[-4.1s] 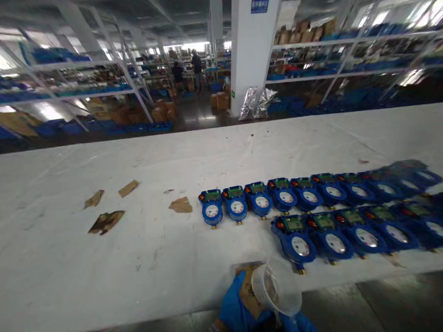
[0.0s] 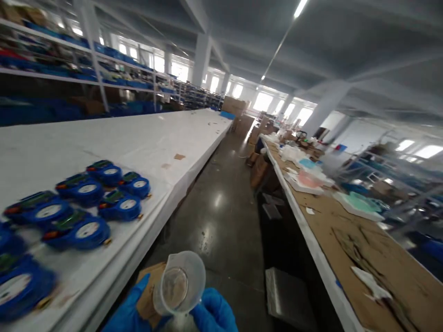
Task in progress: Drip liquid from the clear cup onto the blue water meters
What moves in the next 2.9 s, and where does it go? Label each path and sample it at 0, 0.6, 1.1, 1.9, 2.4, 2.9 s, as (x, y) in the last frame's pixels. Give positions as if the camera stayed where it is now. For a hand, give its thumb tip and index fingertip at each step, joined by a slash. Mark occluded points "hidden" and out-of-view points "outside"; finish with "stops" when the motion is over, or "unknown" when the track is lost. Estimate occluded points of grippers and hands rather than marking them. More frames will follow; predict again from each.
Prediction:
clear plastic measuring cup: hidden hidden hidden (283, 154) (294, 157) (296, 162)
small brown cardboard piece: hidden (215, 185) (247, 170) (272, 158) (284, 161) hidden

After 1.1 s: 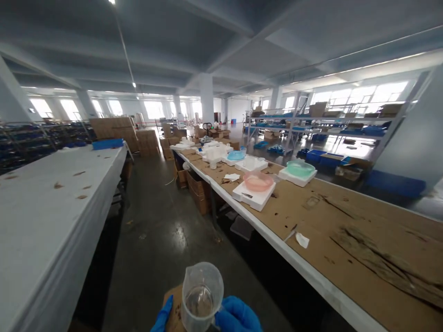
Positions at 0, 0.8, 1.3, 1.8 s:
clear plastic measuring cup: hidden (212, 176) (224, 164) (227, 165)
small brown cardboard piece: (169, 328) (202, 186) (217, 174) hidden

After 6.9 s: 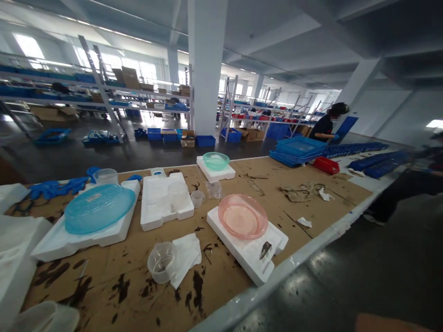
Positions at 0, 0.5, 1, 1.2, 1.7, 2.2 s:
clear plastic measuring cup: (163, 262) (163, 262) (162, 263) (162, 263) (170, 261) (199, 238)

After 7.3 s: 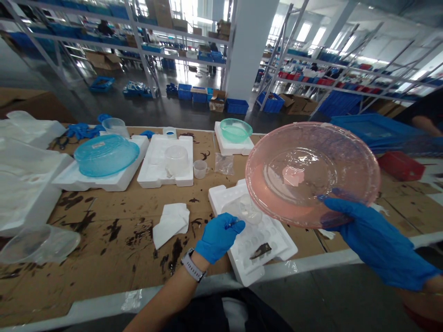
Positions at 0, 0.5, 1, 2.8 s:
clear plastic measuring cup: (245, 212) (246, 214) (240, 216) (222, 214)
pink translucent basin: (311, 174) (314, 178) (296, 187) (264, 205)
left hand: (240, 223)/(233, 231) (241, 225)/(233, 234) (238, 225)/(232, 234) (221, 221)/(218, 229)
right hand: (342, 215)/(331, 205) (347, 216)/(334, 207) (322, 223)/(315, 211) (275, 228)/(275, 226)

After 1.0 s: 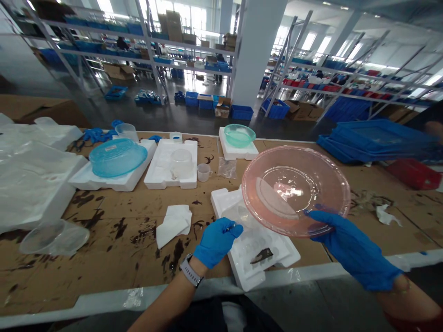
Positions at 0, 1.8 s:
clear plastic measuring cup: (240, 218) (223, 215)
pink translucent basin: (296, 191) (265, 208)
left hand: (239, 227)/(232, 236) (222, 222)/(219, 230)
right hand: (321, 227)/(315, 216) (276, 232)/(276, 230)

